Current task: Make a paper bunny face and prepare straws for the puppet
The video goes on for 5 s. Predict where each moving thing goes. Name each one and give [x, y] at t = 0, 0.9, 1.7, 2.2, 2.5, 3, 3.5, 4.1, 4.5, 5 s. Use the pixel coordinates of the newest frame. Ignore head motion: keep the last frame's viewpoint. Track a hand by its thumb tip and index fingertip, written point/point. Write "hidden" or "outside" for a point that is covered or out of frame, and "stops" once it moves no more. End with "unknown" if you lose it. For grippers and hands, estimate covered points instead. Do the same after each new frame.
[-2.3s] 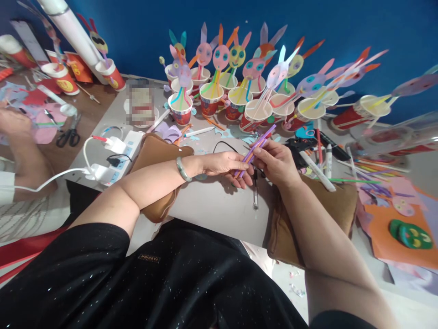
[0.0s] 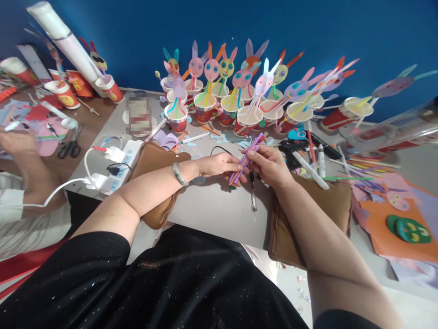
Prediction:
purple plastic straws: [246, 159] [246, 159] [245, 160] [245, 160] [246, 158] [247, 159] [245, 159] [239, 162] [236, 164] [240, 161]
left hand: [253, 167]/[249, 174] [252, 168]/[247, 174] [251, 169]/[247, 174] [249, 168]/[246, 173] [251, 168]/[247, 174] [252, 167]/[245, 173] [246, 168]/[250, 161] [250, 157]/[250, 157] [249, 156]/[248, 160] [247, 170]/[251, 161]
right hand: [246, 151]/[243, 154] [245, 153]/[240, 153] [247, 152]/[241, 150] [244, 154]/[239, 151] [245, 155]/[240, 150] [247, 152]/[242, 155] [245, 151]/[244, 159] [237, 158]/[240, 167] [231, 160]/[237, 168] [236, 157]/[237, 164]

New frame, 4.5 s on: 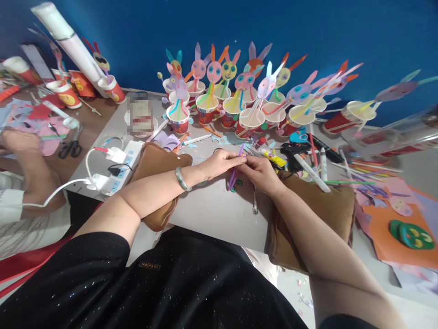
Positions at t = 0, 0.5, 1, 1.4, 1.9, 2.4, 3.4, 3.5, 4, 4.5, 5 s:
left hand: [250, 159]/[249, 163] [249, 173]/[252, 163] [254, 167]/[248, 173] [252, 168]/[249, 172] [253, 168]/[251, 170] [252, 168]/[252, 170] [253, 173]/[249, 175] [253, 172]/[249, 173] [252, 171]/[249, 173] [253, 181]/[252, 176] [248, 181]/[251, 176]
right hand: [232, 162]/[238, 171] [238, 160]/[238, 167] [242, 157]/[240, 163] [242, 157]/[240, 160] [241, 157]/[236, 154] [241, 158]/[236, 154] [248, 155]/[250, 160] [247, 155]/[250, 162] [242, 159]/[246, 166] stops

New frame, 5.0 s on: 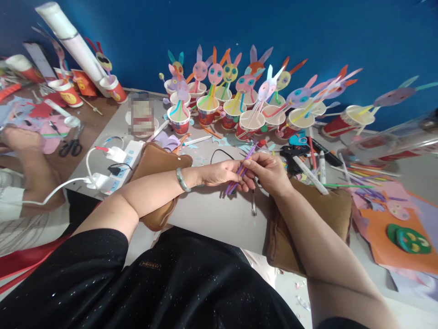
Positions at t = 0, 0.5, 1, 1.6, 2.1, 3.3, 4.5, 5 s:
purple plastic straws: [241, 170] [239, 170] [238, 171] [235, 163] [221, 144] [229, 153] stops
black-handled scissors: [292, 151] [292, 151] [292, 151] [292, 151] [292, 151] [292, 151] [299, 146] [283, 135]
left hand: [247, 182]/[251, 177] [238, 180]/[245, 174] [235, 183]/[244, 178] [248, 162]/[242, 168] [228, 137]/[229, 142] [240, 150]/[240, 156] [247, 152]/[244, 156] [242, 151]/[245, 157]
right hand: [243, 160]/[246, 166] [242, 161]/[246, 167] [240, 162]/[244, 167] [245, 154]/[244, 146] [290, 182]/[289, 183] [277, 173]/[276, 173] [301, 152]/[304, 153] [283, 144]/[274, 143]

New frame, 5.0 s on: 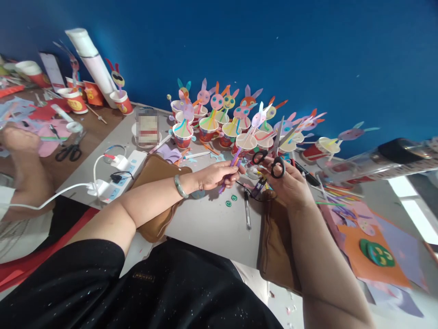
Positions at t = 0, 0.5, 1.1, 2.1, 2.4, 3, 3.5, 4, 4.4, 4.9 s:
purple plastic straws: [231, 169] [229, 171] [228, 174] [230, 182] [231, 183] [230, 183] [230, 182] [225, 182] [225, 189] [222, 166]
black-handled scissors: [272, 157] [267, 171] [261, 184] [261, 192] [260, 193] [259, 192] [260, 192] [258, 189] [274, 178] [301, 203]
left hand: [239, 168]/[242, 173] [238, 171]/[240, 174] [236, 173]/[239, 177] [241, 190]/[238, 196] [240, 192]/[239, 199] [242, 192]/[238, 198] [240, 192]/[238, 197] [242, 184]/[239, 188] [243, 191]/[238, 196] [230, 159]/[232, 162]
right hand: [274, 164]/[265, 162] [262, 179]/[270, 169] [254, 190]/[258, 176] [261, 199]/[257, 190] [261, 201]/[257, 192] [259, 201]/[256, 192] [261, 201]/[257, 194] [253, 193]/[254, 189] [275, 183]/[274, 178] [305, 205]/[311, 210]

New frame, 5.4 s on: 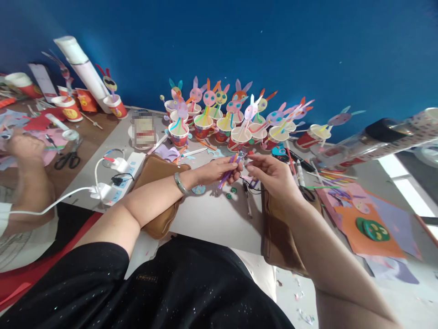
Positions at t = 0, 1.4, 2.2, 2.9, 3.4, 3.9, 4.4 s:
purple plastic straws: [229, 171] [229, 173] [229, 173] [229, 181] [231, 180] stops
left hand: [244, 164]/[240, 169] [243, 165]/[239, 172] [245, 163]/[236, 174] [246, 169]/[240, 179] [244, 170]/[242, 175] [247, 171]/[241, 177] [245, 165]/[240, 171]
right hand: [246, 166]/[246, 158] [240, 161]/[236, 160] [239, 161]/[237, 162] [239, 164]/[238, 168] [238, 162]/[239, 168] [236, 163]/[236, 166] [240, 163]/[232, 159]

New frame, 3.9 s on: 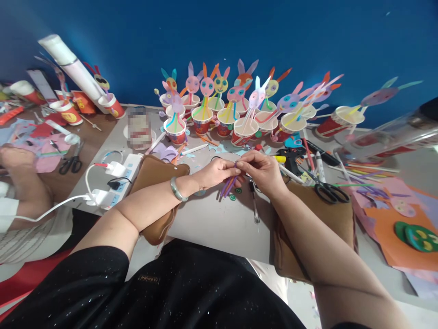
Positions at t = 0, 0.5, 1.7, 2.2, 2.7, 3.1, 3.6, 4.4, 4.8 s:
left hand: [250, 171]/[244, 177] [247, 165]/[243, 171] [248, 167]/[241, 174] [247, 169]/[241, 175] [246, 165]/[242, 171] stops
right hand: [237, 163]/[238, 165] [242, 161]/[233, 158] [241, 163]/[232, 161] [241, 164]/[232, 162] [241, 162]/[234, 153] [241, 161]/[238, 162] [239, 160]/[240, 164] [239, 160]/[237, 156] [239, 162]/[234, 159]

